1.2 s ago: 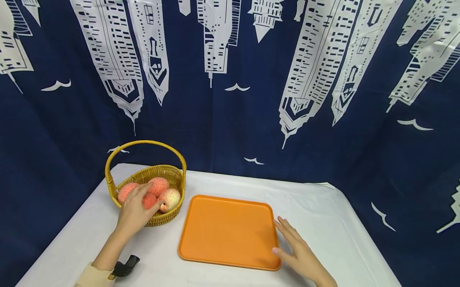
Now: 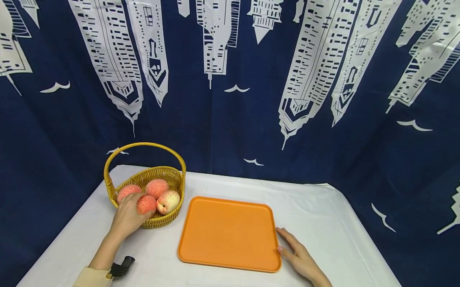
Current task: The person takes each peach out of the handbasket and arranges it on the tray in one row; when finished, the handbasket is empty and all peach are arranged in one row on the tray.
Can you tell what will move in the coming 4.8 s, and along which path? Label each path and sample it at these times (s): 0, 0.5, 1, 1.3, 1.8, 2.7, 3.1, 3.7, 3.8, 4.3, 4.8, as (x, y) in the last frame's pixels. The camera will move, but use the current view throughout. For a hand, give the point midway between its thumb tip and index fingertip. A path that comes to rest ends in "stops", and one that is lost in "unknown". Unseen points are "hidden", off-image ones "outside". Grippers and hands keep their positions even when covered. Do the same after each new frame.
pink peach: (145, 206) (145, 206) (143, 203) (146, 198) (188, 201) (253, 222) (265, 230) (269, 234) stops
left hand: (154, 203) (154, 203) (151, 200) (154, 193) (195, 200) (262, 220) (266, 223) (268, 226) stops

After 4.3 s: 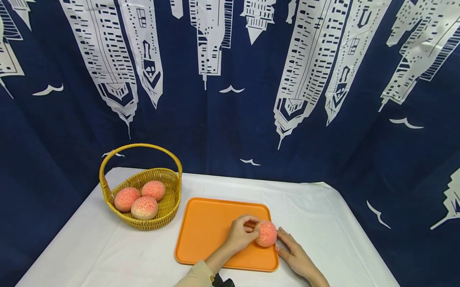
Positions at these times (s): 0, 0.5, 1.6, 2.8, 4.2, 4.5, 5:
pale yellow-pink peach: (144, 208) (144, 208) (144, 208) (148, 208) (200, 204) (222, 210) (239, 223)
left hand: (265, 226) (263, 226) (150, 201) (156, 204) (209, 202) (231, 208) (248, 221)

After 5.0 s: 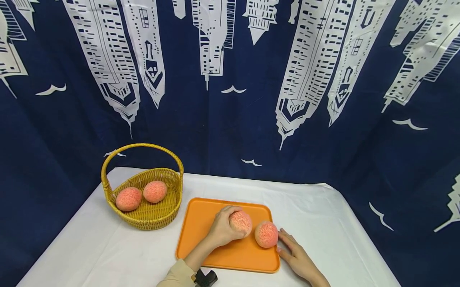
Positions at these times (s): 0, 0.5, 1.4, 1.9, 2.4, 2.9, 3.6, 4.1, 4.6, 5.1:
pink peach: (155, 191) (155, 191) (155, 191) (155, 191) (155, 191) (155, 191) (155, 191) (158, 193) (159, 190) (163, 185)
left hand: (249, 221) (252, 226) (252, 228) (248, 220) (220, 198) (156, 186) (162, 183) (163, 188) (164, 186) (168, 182)

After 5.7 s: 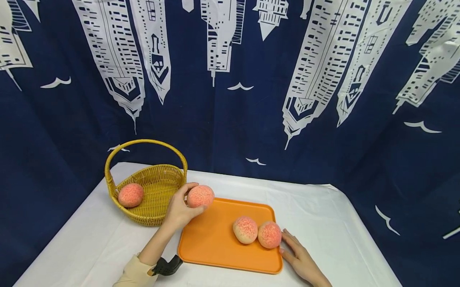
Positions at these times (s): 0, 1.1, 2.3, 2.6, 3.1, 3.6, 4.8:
pink peach: (201, 198) (221, 225) stops
pink peach: (131, 195) (131, 195) (131, 195) (131, 195) (130, 194) (131, 195) (143, 193)
left hand: (207, 196) (229, 223) (194, 189) (148, 176) (140, 182) (140, 184) (150, 189)

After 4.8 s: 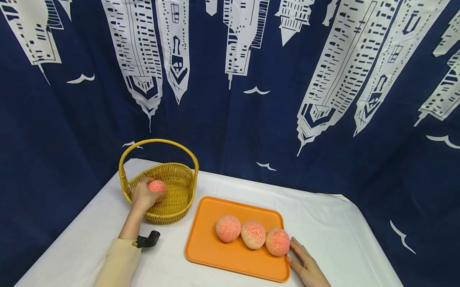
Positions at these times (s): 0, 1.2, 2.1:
pink peach: (155, 191) (198, 196) (207, 216)
left hand: (162, 186) (204, 192) (214, 213)

